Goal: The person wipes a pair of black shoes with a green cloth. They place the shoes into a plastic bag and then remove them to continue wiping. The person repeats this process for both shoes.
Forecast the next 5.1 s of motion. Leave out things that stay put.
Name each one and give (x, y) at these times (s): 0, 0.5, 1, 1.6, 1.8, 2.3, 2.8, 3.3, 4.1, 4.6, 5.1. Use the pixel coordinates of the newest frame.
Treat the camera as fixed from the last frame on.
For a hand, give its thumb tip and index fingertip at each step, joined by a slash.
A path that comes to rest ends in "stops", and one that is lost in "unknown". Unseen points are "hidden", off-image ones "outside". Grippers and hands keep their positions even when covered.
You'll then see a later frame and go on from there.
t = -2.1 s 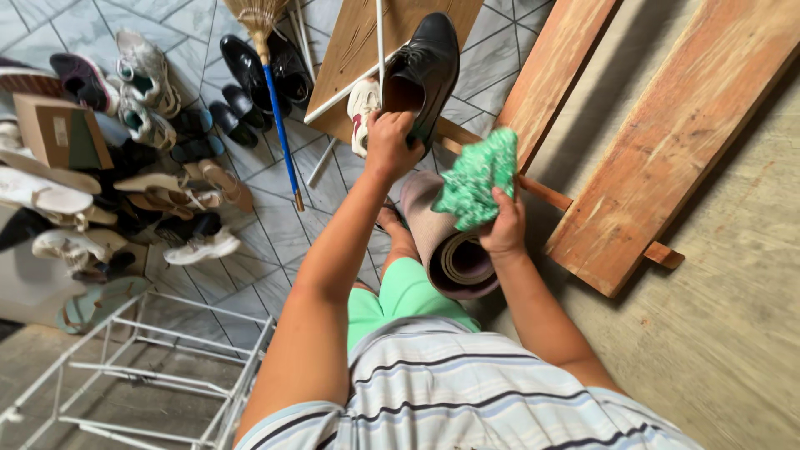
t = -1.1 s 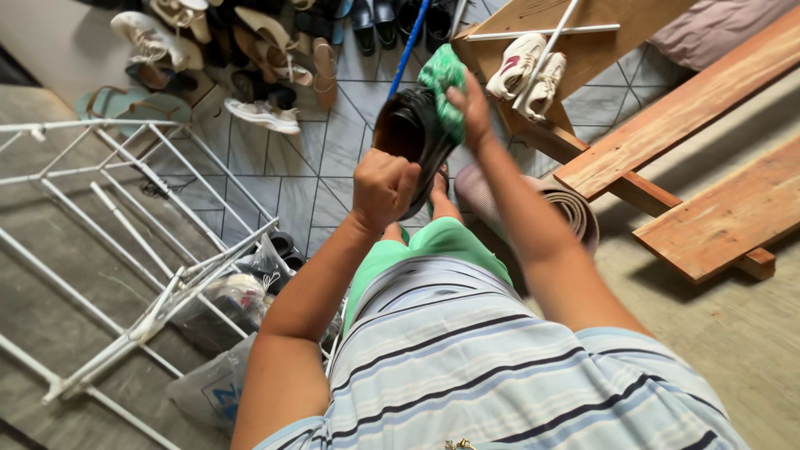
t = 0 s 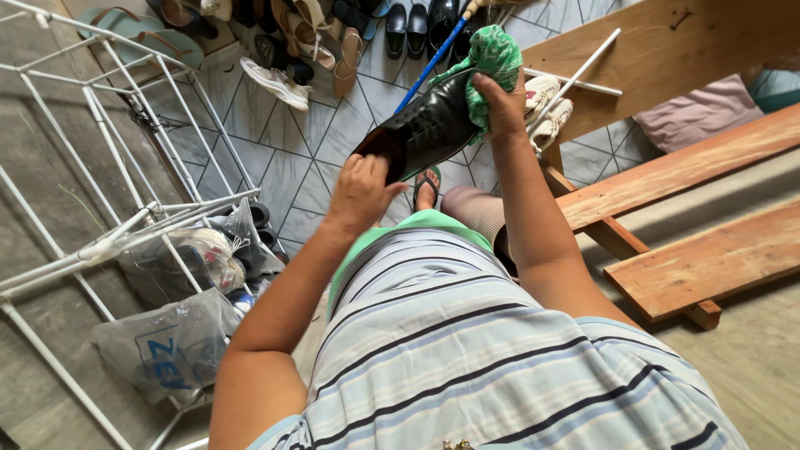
black leather lace-up shoe: (428, 130) (398, 123) (342, 185) (379, 142) (381, 105) (348, 180) (402, 123) (356, 147) (353, 131) (353, 125) (381, 168)
green patterned cloth: (491, 65) (459, 49) (399, 93) (406, 68) (470, 49) (406, 91) (440, 66) (423, 63) (424, 86) (417, 113) (394, 44)
left hand: (410, 181)/(388, 173) (333, 122)/(383, 115) (361, 131)/(381, 110) (356, 125)/(388, 117) (324, 136)/(367, 117) (337, 118)/(385, 91) (392, 122)/(416, 114) (405, 140)/(409, 142) (394, 147)/(383, 131) (301, 78)/(309, 115) (376, 96)/(366, 123)
right hand: (477, 77)/(491, 55) (455, 70)/(465, 40) (382, 134)/(370, 87) (398, 88)/(400, 66) (485, 17)/(470, 21) (381, 113)/(380, 78) (431, 82)/(469, 41) (403, 99)/(404, 76) (421, 80)/(422, 81) (429, 128)/(418, 118) (400, 77)/(386, 74)

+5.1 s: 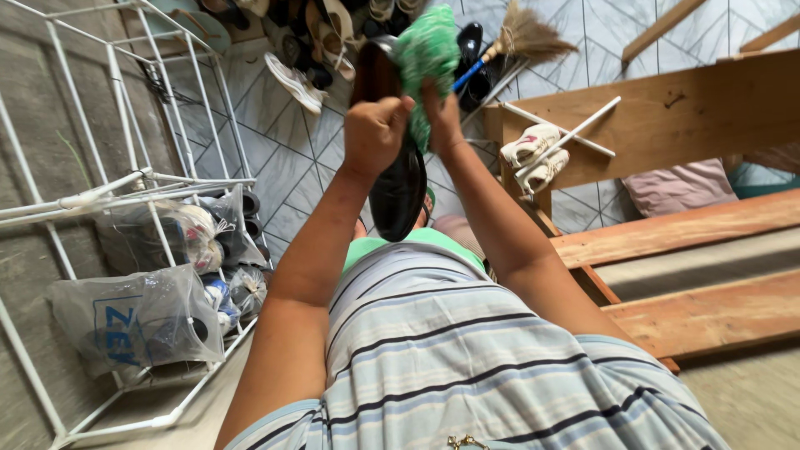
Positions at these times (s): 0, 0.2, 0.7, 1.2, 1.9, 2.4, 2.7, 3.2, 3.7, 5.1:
black leather lace-up shoe: (396, 169) (378, 156) (395, 182) (382, 197) (428, 166) (407, 129) (419, 118) (372, 64) (383, 81) (423, 56)
green patterned cloth: (428, 60) (401, 135) (414, 103) (421, 115) (464, 185) (427, 213) (465, 181) (488, 131) (495, 85) (482, 104)
left hand: (408, 99)/(391, 124) (357, 79)/(358, 114) (410, 115)/(404, 131) (423, 146)/(407, 152) (426, 128)/(405, 139) (382, 60)/(372, 89) (393, 89)/(389, 87) (337, 61)/(370, 51) (344, 61)/(376, 49) (391, 57)/(400, 70)
right hand: (427, 91)/(412, 85) (409, 155)/(402, 148) (423, 106)/(420, 98) (423, 142)/(414, 128) (442, 127)/(424, 120) (393, 169)/(389, 150) (440, 131)/(428, 128) (508, 118)/(496, 108) (526, 72)/(500, 56) (527, 71)/(501, 47)

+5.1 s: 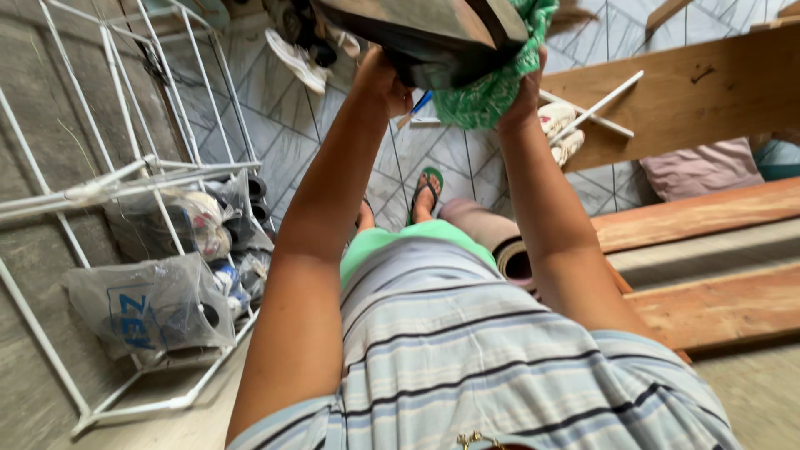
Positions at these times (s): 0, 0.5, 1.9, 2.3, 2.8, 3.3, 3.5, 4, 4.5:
black leather lace-up shoe: (431, 35) (487, 30) outside outside outside outside outside outside outside
green patterned cloth: (494, 87) (506, 95) (458, 87) (431, 113) (516, 50) (414, 110) (424, 98) (468, 64) (420, 110)
left hand: (398, 37)/(407, 50) (441, 50)/outside outside outside outside outside outside outside outside
right hand: (542, 52)/(515, 25) (544, 16)/(519, 10) (463, 99)/(447, 29) (435, 129)/(425, 86) (515, 50)/(530, 19) (432, 47)/(425, 33) (420, 64)/(412, 51) (472, 70)/(469, 59) (445, 30)/(416, 13)

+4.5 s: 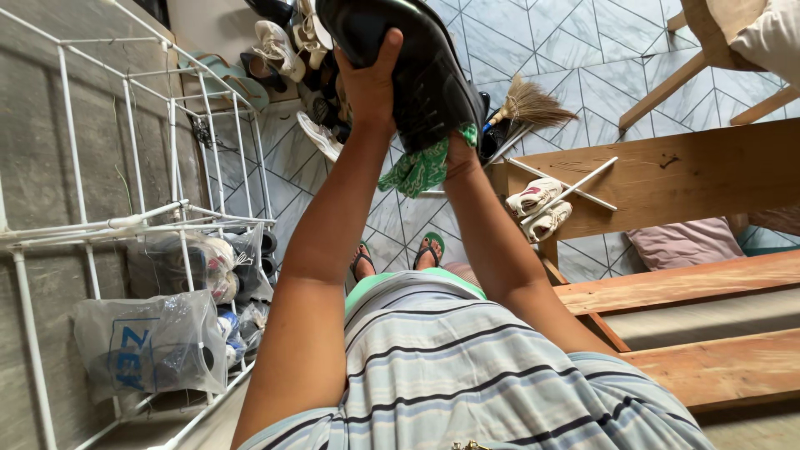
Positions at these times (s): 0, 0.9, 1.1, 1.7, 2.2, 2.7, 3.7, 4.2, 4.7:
black leather lace-up shoe: (412, 65) (377, 57) (410, 62) (435, 61) (475, 137) (444, 157) (431, 151) (433, 143) (428, 158)
green patterned cloth: (421, 169) (460, 122) (434, 145) (475, 175) (435, 117) (495, 134) (475, 137) (477, 144) (481, 149)
left hand: (395, 44)/(351, 25) (367, 16)/(314, 24) (421, 34)/(362, 13) (455, 80)/(404, 49) (450, 170)/(458, 144) (440, 212)/(435, 143) (440, 202)/(431, 144) (449, 196)/(423, 140) (411, 163)/(421, 151)
right hand: (444, 106)/(421, 93) (459, 140)/(460, 132) (417, 142)/(413, 133) (472, 163)/(463, 155) (523, 89)/(488, 84) (497, 121)/(468, 118) (499, 120)/(468, 111) (503, 132)/(471, 123) (515, 134)/(478, 128)

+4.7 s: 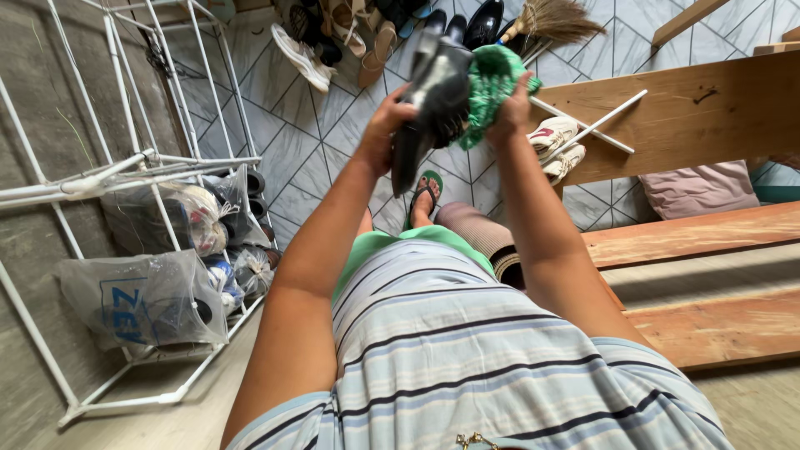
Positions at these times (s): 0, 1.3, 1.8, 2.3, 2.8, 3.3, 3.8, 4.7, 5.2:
black leather lace-up shoe: (431, 103) (416, 97) (442, 87) (399, 60) (414, 65) (397, 49) (371, 65) (383, 76) (387, 88)
green patterned cloth: (491, 87) (461, 117) (454, 157) (441, 153) (442, 193) (454, 139) (567, 104) (557, 120) (480, 116)
left hand: (411, 109)/(423, 92) (416, 114)/(399, 80) (390, 129)/(406, 63) (369, 58)/(408, 44) (378, 58)/(436, 64) (344, 27)/(408, 21) (316, 32)/(382, 23) (327, 42)/(396, 40) (337, 50)/(399, 51)
right hand: (532, 70)/(489, 62) (468, 90)/(450, 97) (483, 82)/(447, 87) (451, 157)/(433, 127) (408, 144)/(412, 127) (455, 168)/(443, 150) (604, 125)/(594, 83) (470, 103)/(457, 69) (427, 123)/(424, 115)

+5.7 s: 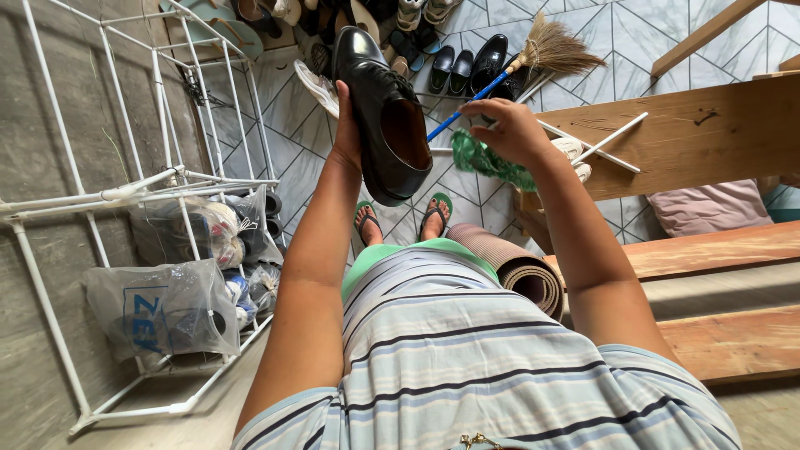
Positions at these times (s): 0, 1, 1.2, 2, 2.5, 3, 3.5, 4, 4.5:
black leather lace-up shoe: (381, 115) (402, 99) (415, 99) (429, 111) (401, 78) (442, 68) (455, 51) (426, 88) (423, 115)
green patterned cloth: (488, 160) (449, 151) (493, 119) (486, 136) (485, 131) (488, 150) (503, 110) (515, 119) (476, 97)
left hand: (336, 79)/(394, 77) (364, 77)/(419, 84) (385, 83)/(426, 88) (402, 87)/(438, 98) (372, 66)/(384, 56) (468, 98)/(427, 11) (474, 91)/(412, 35) (436, 80)/(397, 57) (438, 142)/(400, 83)
right hand: (471, 132)/(464, 109) (433, 176)/(419, 161) (416, 147)/(407, 126) (416, 123)/(409, 114) (434, 142)/(421, 133) (510, 114)/(498, 116) (584, 96)/(546, 72) (554, 113)/(554, 86) (487, 69)/(491, 57)

